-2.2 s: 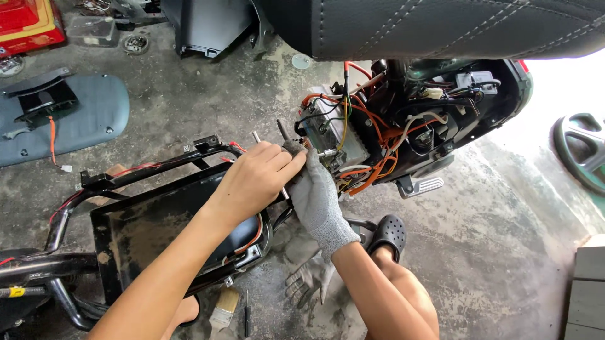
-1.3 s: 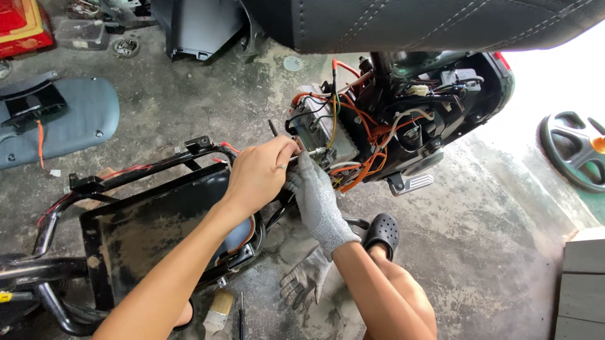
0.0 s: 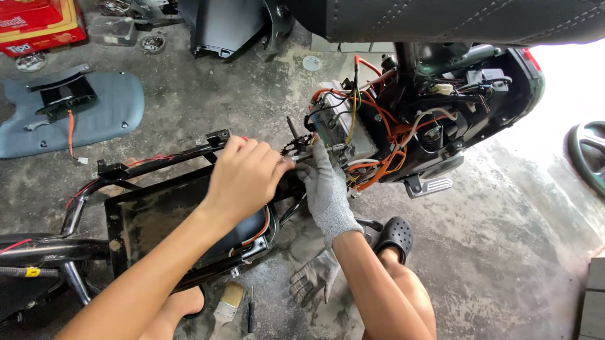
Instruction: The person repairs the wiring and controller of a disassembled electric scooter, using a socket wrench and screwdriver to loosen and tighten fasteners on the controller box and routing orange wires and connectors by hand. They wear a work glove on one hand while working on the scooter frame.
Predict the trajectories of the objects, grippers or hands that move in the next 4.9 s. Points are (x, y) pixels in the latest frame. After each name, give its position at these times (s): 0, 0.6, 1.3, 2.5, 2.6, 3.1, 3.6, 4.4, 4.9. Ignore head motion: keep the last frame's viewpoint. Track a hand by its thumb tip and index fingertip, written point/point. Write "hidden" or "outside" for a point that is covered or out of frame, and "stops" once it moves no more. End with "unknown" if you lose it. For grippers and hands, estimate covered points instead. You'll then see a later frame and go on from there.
metal T-handle socket wrench: (301, 156) (303, 157) (310, 160) (305, 154) (304, 156) (306, 156) (302, 159) (295, 173) (297, 170)
left hand: (288, 166)/(274, 162) (263, 152)/(281, 127) (287, 147)/(291, 181) (272, 138)/(260, 134) (262, 135)/(258, 111) (283, 167)/(290, 156) (271, 144)/(261, 156) (264, 175)/(279, 153) (307, 147)/(317, 140)

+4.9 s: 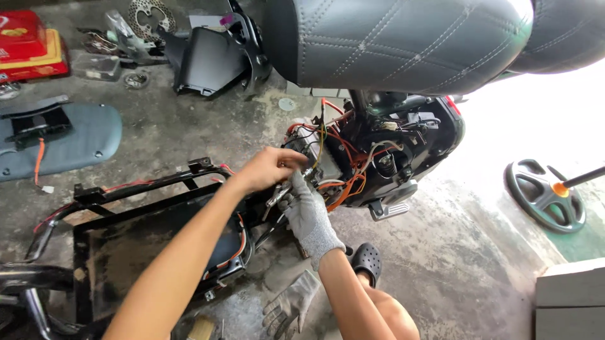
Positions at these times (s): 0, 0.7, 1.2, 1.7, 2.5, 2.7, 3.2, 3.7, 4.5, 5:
metal T-handle socket wrench: (284, 192) (294, 193) (282, 193) (282, 200) (352, 150) (336, 150) (338, 139) (348, 139) (348, 140) (359, 139)
left hand: (293, 170)/(303, 164) (303, 177)/(310, 161) (306, 171)/(311, 160) (275, 145)/(290, 152) (286, 165)/(293, 155) (297, 169)/(299, 162) (312, 170)/(311, 164) (313, 171)/(308, 163) (312, 166)/(307, 163) (311, 164)/(310, 158)
right hand: (298, 175)/(292, 176) (310, 171)/(300, 176) (289, 171)/(279, 176) (285, 180)/(276, 184) (333, 154)/(335, 154) (318, 153)/(328, 152) (323, 142)/(328, 147) (335, 140)/(341, 140) (334, 141)/(339, 144) (345, 141)/(350, 146)

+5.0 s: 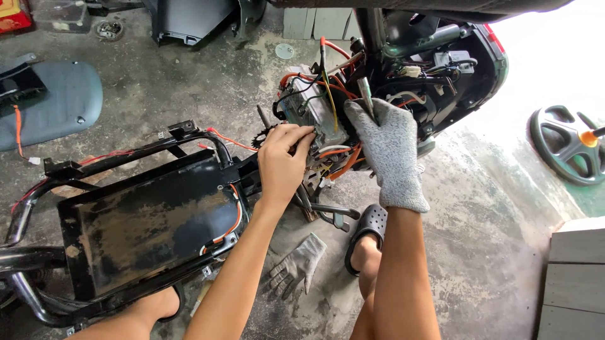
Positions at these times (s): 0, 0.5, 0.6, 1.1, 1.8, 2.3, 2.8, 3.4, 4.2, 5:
metal T-handle socket wrench: (368, 102) (394, 101) (397, 101) (411, 102) (421, 101) (423, 100) (427, 102) (427, 101) (429, 102) (266, 162)
left hand: (310, 136)/(309, 128) (310, 135)/(306, 129) (310, 135)/(306, 129) (308, 133)/(304, 128) (311, 130)/(308, 125) (311, 129)/(306, 127) (310, 130)/(308, 123) (310, 132)/(308, 124) (309, 131)/(308, 123) (267, 173)/(264, 162)
right hand: (350, 105)/(356, 111) (373, 105)/(375, 108) (377, 105)/(377, 110) (390, 106)/(388, 118) (399, 101)/(395, 115) (401, 101)/(397, 113) (403, 102)/(399, 118) (405, 105)/(401, 123) (406, 106)/(402, 125) (292, 135)/(268, 128)

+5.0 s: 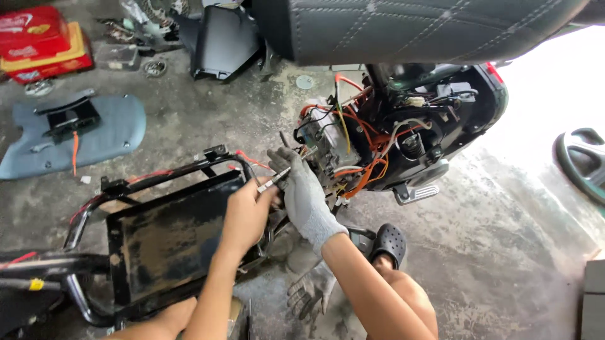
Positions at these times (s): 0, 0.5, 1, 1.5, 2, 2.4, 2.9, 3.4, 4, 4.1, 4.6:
metal T-handle socket wrench: (274, 178) (283, 144) (281, 140) (283, 140) (282, 131) (292, 139) (278, 132) (285, 138) (272, 136) (267, 135) (293, 141)
left hand: (274, 188)/(273, 178) (278, 150)/(275, 144) (271, 138)/(267, 140) (272, 129)/(266, 137) (271, 105)/(279, 128) (233, 93)/(227, 104) (271, 138)/(252, 122) (234, 105)/(229, 116) (252, 127)/(247, 114) (251, 123)/(245, 108) (225, 117)/(263, 111)
right hand: (298, 155)/(278, 150) (300, 137)/(283, 135) (297, 141)/(283, 131) (297, 144)/(286, 135) (297, 142)/(290, 149) (306, 139)/(303, 129) (300, 137)/(291, 128) (297, 143)/(293, 131) (292, 136)/(281, 129) (290, 135)/(286, 122) (296, 142)/(290, 138)

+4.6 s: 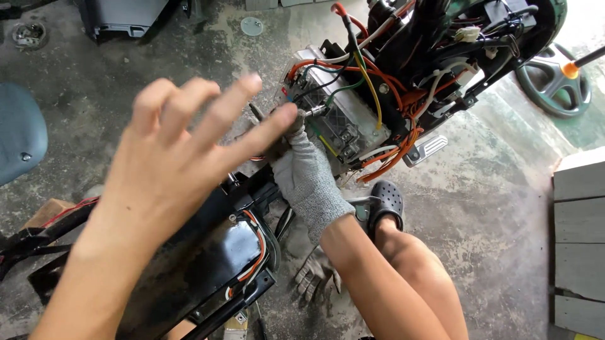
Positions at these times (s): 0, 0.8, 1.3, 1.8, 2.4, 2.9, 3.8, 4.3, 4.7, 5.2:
metal T-handle socket wrench: (291, 121) (276, 136) (275, 145) (283, 148) (276, 164) (268, 255) (319, 263) (323, 262) (320, 258) (322, 257)
left hand: (203, 120)/(281, 103) (251, 139)/(226, 121) (234, 128)/(240, 133) (264, 153)/(280, 107) (299, 133)/(303, 110) (319, 127)/(315, 111) (321, 126)/(321, 123) (313, 118)/(313, 111) (319, 120)/(317, 108) (319, 119)/(315, 112)
right hand: (297, 122)/(285, 117) (288, 131)/(277, 105) (290, 133)/(273, 126) (297, 130)/(275, 133) (294, 141)/(272, 156) (268, 228)/(256, 239) (312, 244)/(303, 249) (318, 246)/(307, 250) (315, 244)/(305, 246) (317, 243)/(306, 243)

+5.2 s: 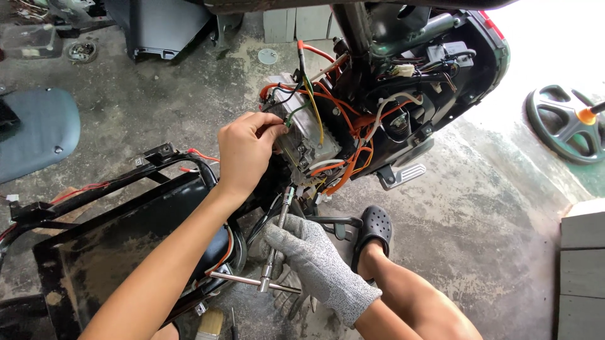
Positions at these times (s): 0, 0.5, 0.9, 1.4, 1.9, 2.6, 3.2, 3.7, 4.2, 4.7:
metal T-handle socket wrench: (274, 246) (275, 245) (276, 246) (277, 244) (278, 243) (278, 238) (276, 232) (262, 175) (239, 115) (242, 119)
left hand: (282, 127)/(280, 121) (281, 128)/(280, 120) (283, 125)/(279, 123) (284, 128)/(283, 121) (284, 130)/(285, 120) (285, 130)/(284, 121) (280, 133)/(282, 121) (233, 232)/(251, 161) (221, 134)/(222, 108) (215, 138)/(231, 113)
right hand: (269, 230)/(264, 233) (270, 231)/(265, 235) (271, 230)/(266, 236) (271, 228)/(268, 236) (274, 225)/(270, 234) (276, 220)/(271, 227) (280, 205)/(266, 216) (275, 160)/(263, 161) (248, 118)/(240, 115) (248, 120)/(244, 115)

